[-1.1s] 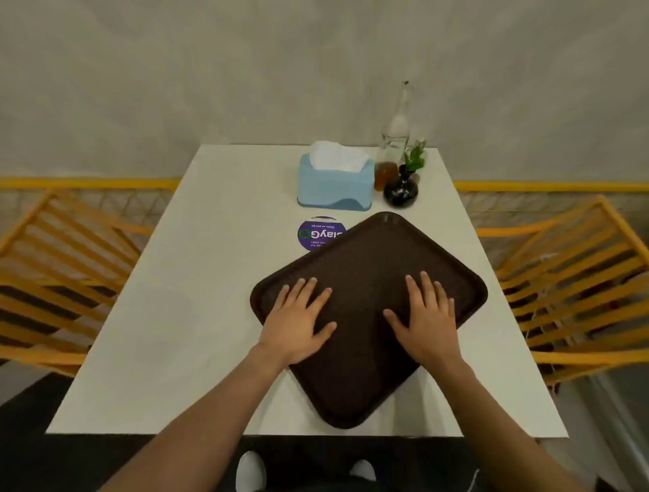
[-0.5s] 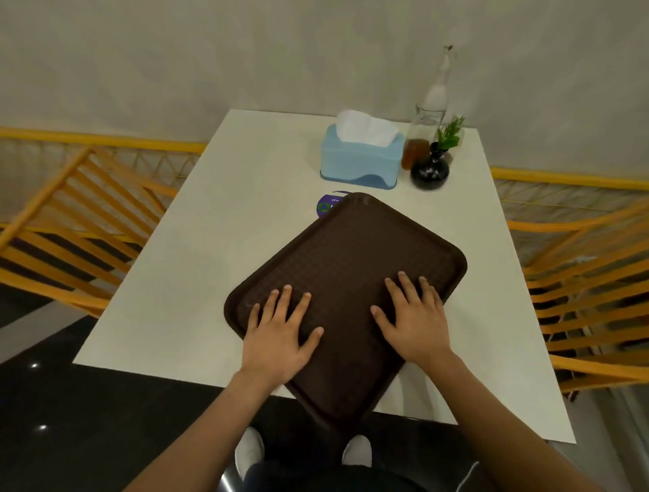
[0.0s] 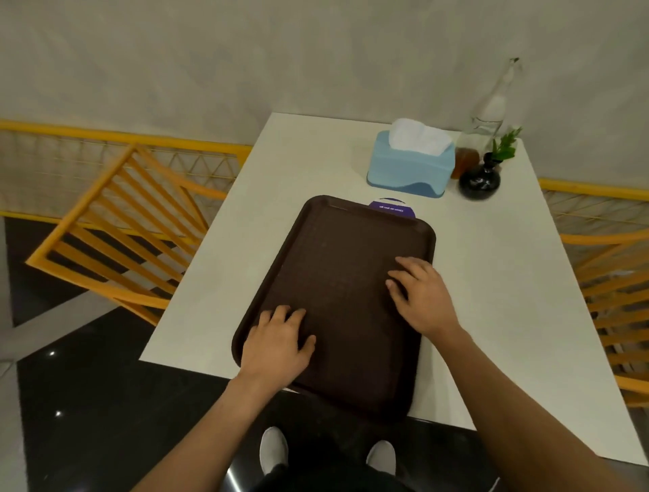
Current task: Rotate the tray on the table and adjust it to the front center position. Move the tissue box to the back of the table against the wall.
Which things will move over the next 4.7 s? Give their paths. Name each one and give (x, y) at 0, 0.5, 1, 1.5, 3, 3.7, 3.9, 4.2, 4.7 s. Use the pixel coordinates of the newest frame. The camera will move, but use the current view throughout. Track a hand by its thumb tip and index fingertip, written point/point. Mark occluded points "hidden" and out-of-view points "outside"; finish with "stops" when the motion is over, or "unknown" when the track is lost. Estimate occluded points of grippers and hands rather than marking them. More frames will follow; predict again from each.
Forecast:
dark brown plastic tray: (345, 295) (350, 296) (330, 282) (290, 268) (294, 256) (294, 260) (294, 261) (288, 242) (288, 242)
left hand: (314, 332)/(302, 304) (268, 288)/(264, 265) (249, 282)/(243, 261) (206, 267)/(201, 248) (217, 255)/(215, 231) (221, 256)/(216, 229) (227, 248)/(223, 224) (283, 221)/(283, 197) (392, 171)/(366, 141)
right hand: (391, 283)/(391, 274) (415, 314)/(426, 295) (392, 290)/(401, 272) (343, 271)/(355, 255) (321, 277)/(355, 254) (322, 276)/(356, 255) (332, 267)/(363, 254) (371, 236)/(394, 225) (433, 178)/(464, 161)

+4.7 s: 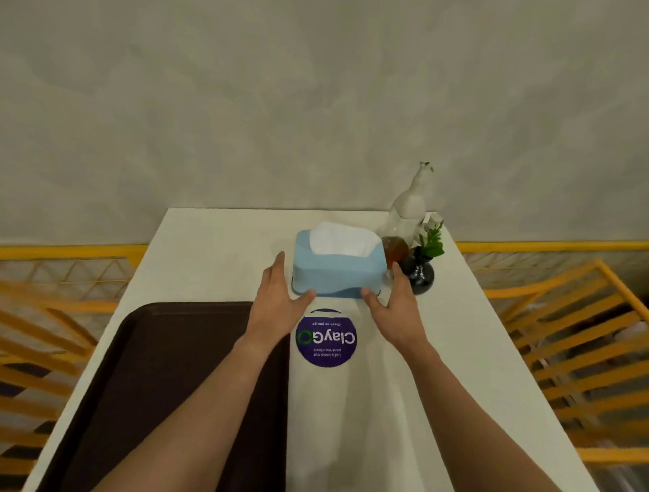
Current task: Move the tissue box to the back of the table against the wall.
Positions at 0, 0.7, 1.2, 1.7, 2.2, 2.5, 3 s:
light blue tissue box: (340, 262) (337, 259) (281, 236) (194, 219) (190, 219) (194, 214) (197, 206)
left hand: (316, 290)/(280, 253) (321, 276)/(301, 256) (260, 253)/(243, 233) (170, 240)/(153, 218) (165, 243)/(149, 218) (171, 241)/(154, 216) (171, 233)/(155, 209)
right hand: (364, 288)/(393, 262) (358, 283)/(373, 258) (300, 260)/(318, 236) (211, 238)/(234, 217) (207, 236)/(230, 218) (207, 235)/(228, 216) (213, 232)/(230, 213)

